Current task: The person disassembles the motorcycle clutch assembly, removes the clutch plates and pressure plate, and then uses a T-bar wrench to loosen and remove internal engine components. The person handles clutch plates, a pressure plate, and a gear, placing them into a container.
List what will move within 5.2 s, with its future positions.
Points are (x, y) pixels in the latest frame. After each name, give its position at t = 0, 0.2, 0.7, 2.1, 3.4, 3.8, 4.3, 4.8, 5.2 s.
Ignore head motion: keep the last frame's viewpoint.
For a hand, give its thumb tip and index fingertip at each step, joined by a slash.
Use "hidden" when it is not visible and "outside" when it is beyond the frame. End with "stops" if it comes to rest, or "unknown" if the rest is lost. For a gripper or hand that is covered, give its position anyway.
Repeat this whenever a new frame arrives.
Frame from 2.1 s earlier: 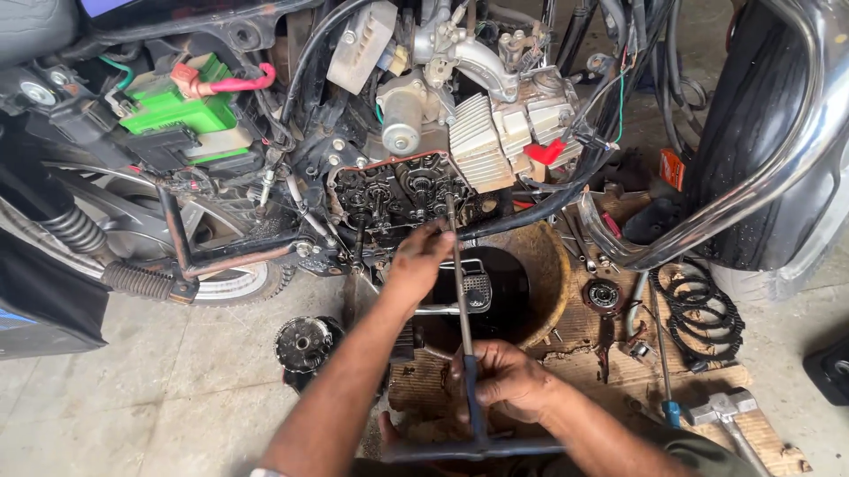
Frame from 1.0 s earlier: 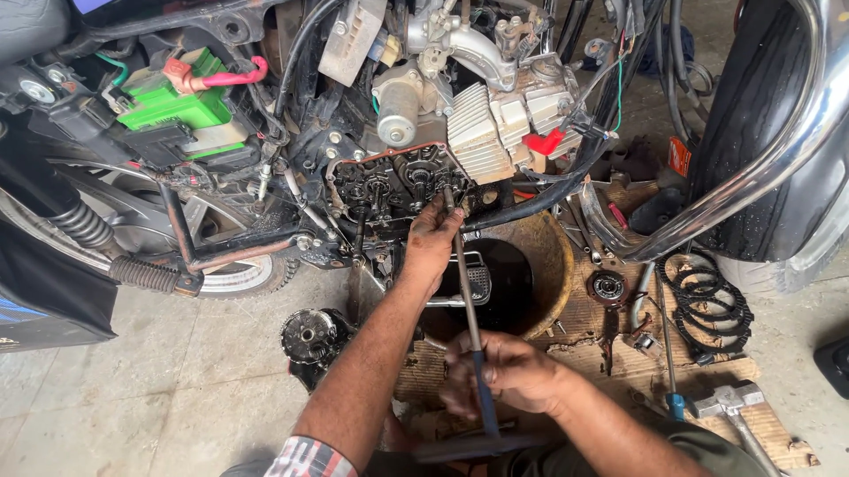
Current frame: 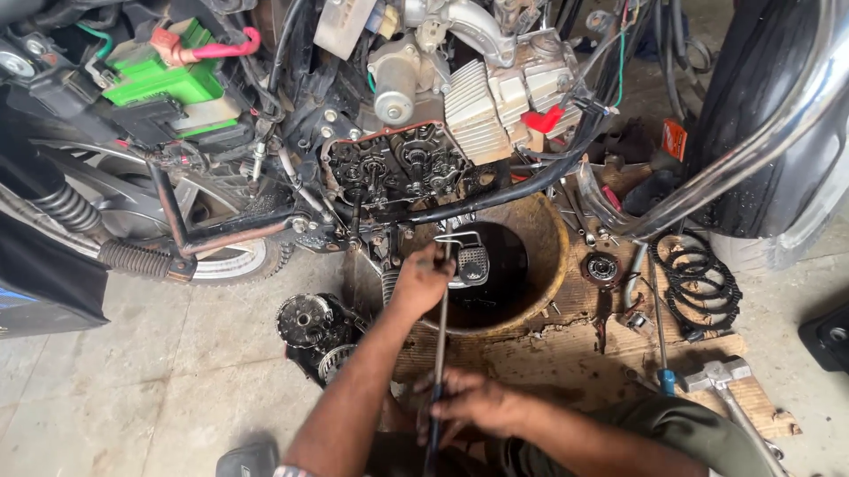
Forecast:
T-bar socket wrench: (440, 351) (449, 322) (453, 311) (463, 290) (454, 309) stops
left hand: (450, 269)/(442, 257) (454, 248)/(446, 222) (451, 246)/(447, 224) (469, 402)/(466, 344) (449, 210)/(452, 203) stops
right hand: (436, 411)/(417, 390) (447, 378)/(430, 358) (450, 364)/(432, 339) (484, 399)/(497, 408) (459, 363)/(435, 351) (463, 369)/(427, 346) (462, 370)/(443, 355) (457, 370)/(434, 354) (454, 373)/(433, 353)

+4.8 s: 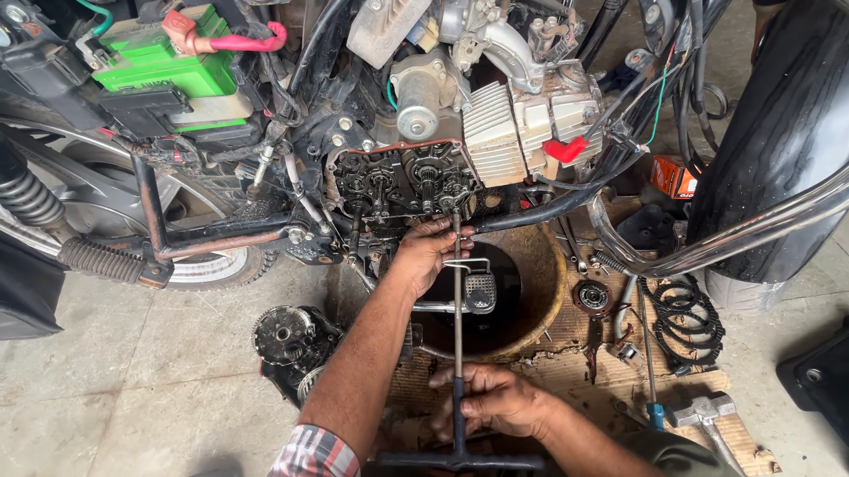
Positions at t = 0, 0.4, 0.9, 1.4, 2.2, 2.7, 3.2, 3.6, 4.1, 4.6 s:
T-bar socket wrench: (458, 339) (457, 341) (462, 341) (460, 342) (446, 371) (442, 372) (444, 368) stops
small steel bolt: hidden hidden hidden hidden (466, 230) (424, 230) hidden hidden hidden hidden
left hand: (454, 230)/(460, 224) (455, 231)/(461, 225) (454, 231)/(460, 225) (454, 229)/(458, 225) (460, 234)/(467, 241) (417, 208)/(432, 222) (416, 201)/(432, 225) (419, 206)/(427, 222) (422, 206)/(425, 222) (427, 208)/(427, 221)
right hand: (464, 404)/(437, 385) (461, 407)/(436, 383) (465, 403)/(449, 392) (462, 402)/(435, 376) (440, 438)/(437, 424) (437, 447)/(432, 433) (437, 442)/(433, 429) stops

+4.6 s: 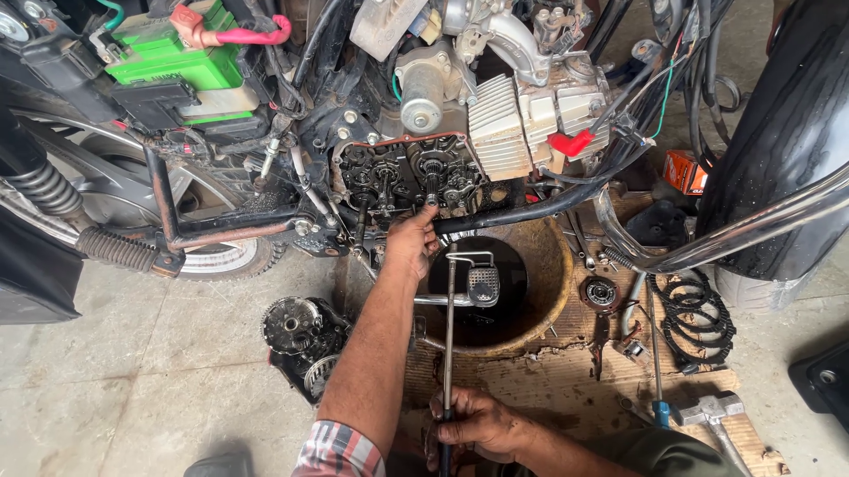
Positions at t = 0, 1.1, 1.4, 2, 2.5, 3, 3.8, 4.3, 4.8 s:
left hand: (432, 200)/(433, 214) (436, 199)/(431, 214) (429, 196)/(437, 213) (434, 201)/(433, 216) (419, 217)/(420, 229) (315, 356)/(312, 361) (305, 333)/(300, 333) (443, 215)/(430, 205) (451, 194)/(445, 192)

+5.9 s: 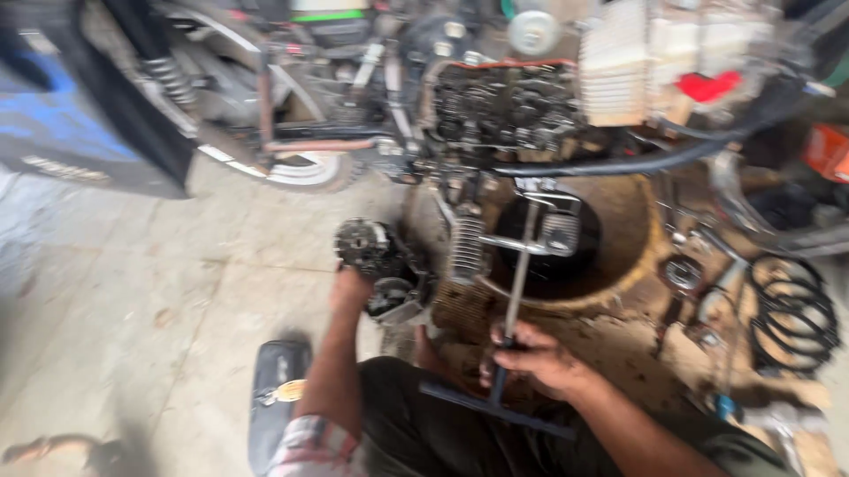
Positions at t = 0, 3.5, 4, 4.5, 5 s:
dark round oil pump: (549, 122) (560, 98) (531, 152) (419, 227) (375, 263)
left hand: (372, 273)/(358, 273) (563, 104)/(529, 125) (540, 148)/(539, 147) (382, 240)/(423, 204) (341, 301)/(375, 224)

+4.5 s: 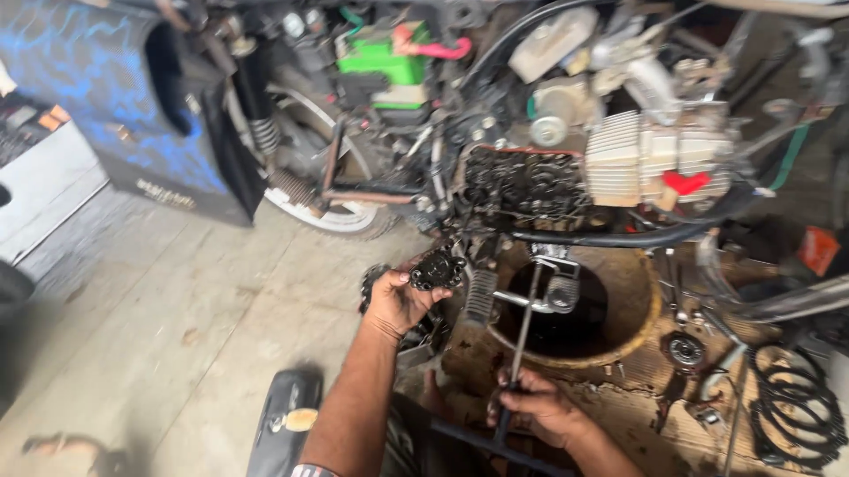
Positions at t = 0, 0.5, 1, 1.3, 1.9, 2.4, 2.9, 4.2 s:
T-bar socket wrench: (519, 352) (518, 349) (515, 350) (516, 348) (515, 335) (520, 357) (520, 341) (526, 325)
dark round oil pump: (436, 270) (396, 294) (409, 307) (415, 315) (381, 306) outside outside (401, 320)
left hand: (404, 276)/(442, 252) (365, 320)/(400, 262) (389, 306)/(402, 280) (396, 299)/(410, 287) (360, 300)/(371, 278) outside outside (393, 307)/(390, 292)
right hand: (505, 396)/(503, 384) (507, 397)/(504, 387) (504, 398)/(502, 387) (504, 399)/(503, 388) (514, 397)/(503, 384) (516, 403)/(507, 394) (518, 395)/(509, 386) (525, 391)/(514, 377)

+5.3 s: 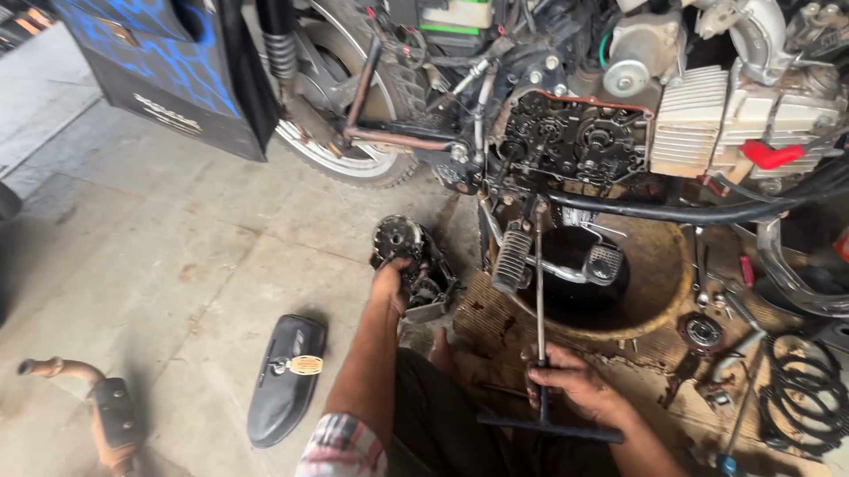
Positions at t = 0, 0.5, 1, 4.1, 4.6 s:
dark round oil pump: (405, 274) (389, 257) (402, 244) hidden hidden
left hand: (406, 257)/(403, 247) (410, 254)/(399, 248) (411, 245)/(400, 235) (491, 324)/(492, 320) (538, 354)/(535, 350)

